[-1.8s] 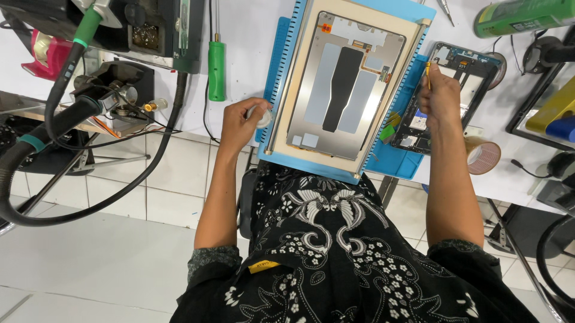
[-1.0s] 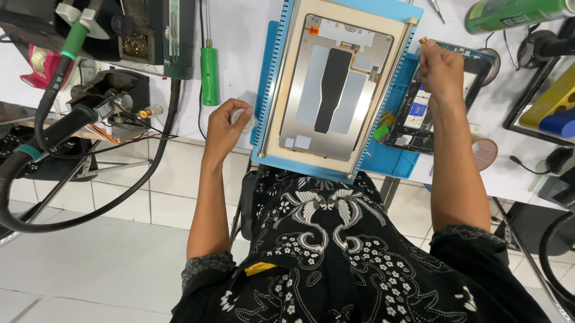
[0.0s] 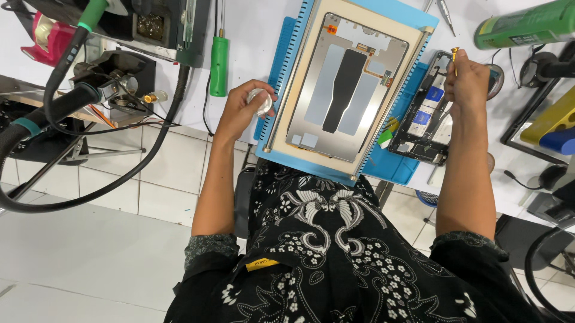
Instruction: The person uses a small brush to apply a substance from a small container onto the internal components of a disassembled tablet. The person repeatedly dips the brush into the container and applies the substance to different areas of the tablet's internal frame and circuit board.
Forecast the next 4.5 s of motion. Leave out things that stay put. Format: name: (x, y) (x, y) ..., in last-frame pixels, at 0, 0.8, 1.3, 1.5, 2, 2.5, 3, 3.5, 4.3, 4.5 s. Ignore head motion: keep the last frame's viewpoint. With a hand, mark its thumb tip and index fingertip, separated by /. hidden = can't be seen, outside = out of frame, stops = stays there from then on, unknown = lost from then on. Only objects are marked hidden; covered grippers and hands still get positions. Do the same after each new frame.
small round white container (spool): (261, 100) (263, 89) (261, 89) (259, 86) (258, 90) (253, 108) (239, 135) (233, 117) (247, 123) (241, 133)
small gold-handled tool: (455, 59) (467, 61) (464, 57) (462, 53) (456, 56) (441, 60) (417, 67) (435, 67) (437, 73) (426, 72)
left hand: (268, 91)/(273, 93) (277, 79)/(277, 87) (273, 76)/(272, 83) (272, 71)/(267, 84) (270, 77)/(267, 90) (261, 94)/(264, 103) (249, 121)/(252, 128) (244, 105)/(246, 113) (256, 110)/(259, 119) (250, 120)/(253, 130)
right hand: (462, 47)/(451, 70) (474, 49)/(462, 71) (472, 45)/(459, 67) (470, 42)/(457, 62) (464, 43)/(451, 63) (448, 48)/(434, 67) (423, 55)/(411, 78) (441, 58)/(429, 80) (443, 62)/(431, 82) (432, 62)/(420, 83)

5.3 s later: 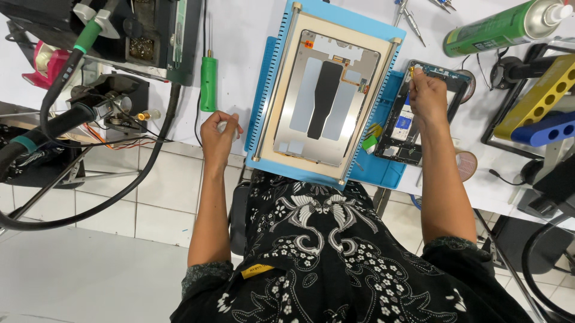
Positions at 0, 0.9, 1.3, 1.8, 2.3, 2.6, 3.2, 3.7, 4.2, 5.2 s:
small round white container (spool): (226, 128) (244, 118) (239, 132) (231, 151) (224, 154) (220, 140) (234, 114) (242, 107) (242, 118) (224, 151)
small gold-handled tool: (412, 76) (432, 76) (417, 81) (400, 84) (394, 80) (400, 78) (425, 92) (432, 98) (432, 84) (396, 86)
left hand: (234, 116)/(236, 123) (255, 105)/(252, 119) (248, 119)/(251, 128) (240, 138)/(242, 147) (233, 141)/(235, 149) (229, 128)/(231, 135) (245, 102)/(247, 110) (255, 96)/(256, 104) (254, 105)/(251, 118) (233, 138)/(234, 146)
right hand: (417, 67)/(409, 87) (437, 65)/(430, 86) (422, 71)/(413, 90) (403, 72)/(395, 93) (399, 72)/(392, 93) (405, 72)/(398, 91) (429, 85)/(421, 105) (437, 92)/(429, 111) (438, 76)/(432, 97) (400, 78)/(393, 98)

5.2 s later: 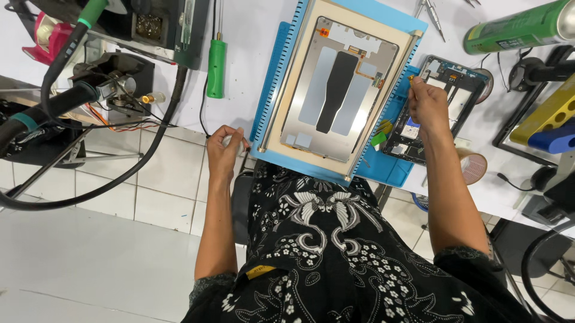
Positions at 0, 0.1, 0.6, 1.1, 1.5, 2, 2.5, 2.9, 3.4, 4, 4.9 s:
small round white container (spool): (231, 142) (224, 133) (231, 119) (251, 97) (257, 100) (245, 121) (230, 145) (219, 123) (231, 110) (248, 93) (251, 58)
small gold-handled tool: (411, 83) (414, 81) (432, 80) (456, 88) (459, 88) (437, 90) (414, 84) (415, 84) (431, 94) (446, 105) (446, 111)
left hand: (240, 129)/(241, 137) (235, 123)/(236, 131) (242, 106)/(243, 114) (267, 86)/(264, 96) (272, 88)/(267, 101) (256, 109)/(258, 118) (239, 134)/(241, 141) (230, 112)/(232, 119) (243, 98)/(243, 106) (260, 83)/(260, 90) (270, 50)/(265, 58)
right hand: (417, 76)/(408, 96) (420, 76)/(410, 96) (437, 73)/(428, 93) (463, 82)/(453, 103) (465, 82)/(456, 104) (445, 81)/(433, 101) (419, 77)/(408, 98) (421, 80)/(411, 98) (437, 89)/(427, 107) (453, 100)/(440, 118) (453, 105)/(440, 122)

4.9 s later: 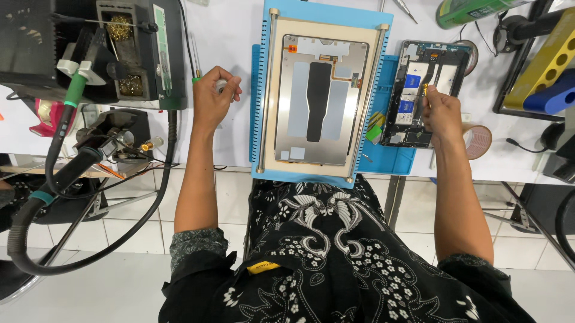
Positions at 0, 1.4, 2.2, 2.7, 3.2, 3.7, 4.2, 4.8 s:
small round white container (spool): (222, 88) (210, 79) (241, 90) (203, 101) (225, 86) (240, 91) (211, 112) (202, 112)
small gold-handled tool: (425, 92) (411, 99) (440, 111) (404, 105) (424, 112) (436, 114) (409, 102) (399, 103)
left hand: (238, 76)/(235, 85) (223, 64)/(223, 75) (257, 80)/(254, 88) (218, 88)/(218, 97) (239, 73)/(238, 82) (256, 81)/(254, 89) (224, 99)/(224, 108) (213, 99)/(214, 106)
right hand: (431, 84)/(421, 104) (417, 96)/(409, 115) (447, 106)/(437, 127) (410, 101)/(403, 120) (428, 108)/(420, 127) (442, 111)/(434, 129) (415, 98)/(407, 118) (403, 101)/(396, 120)

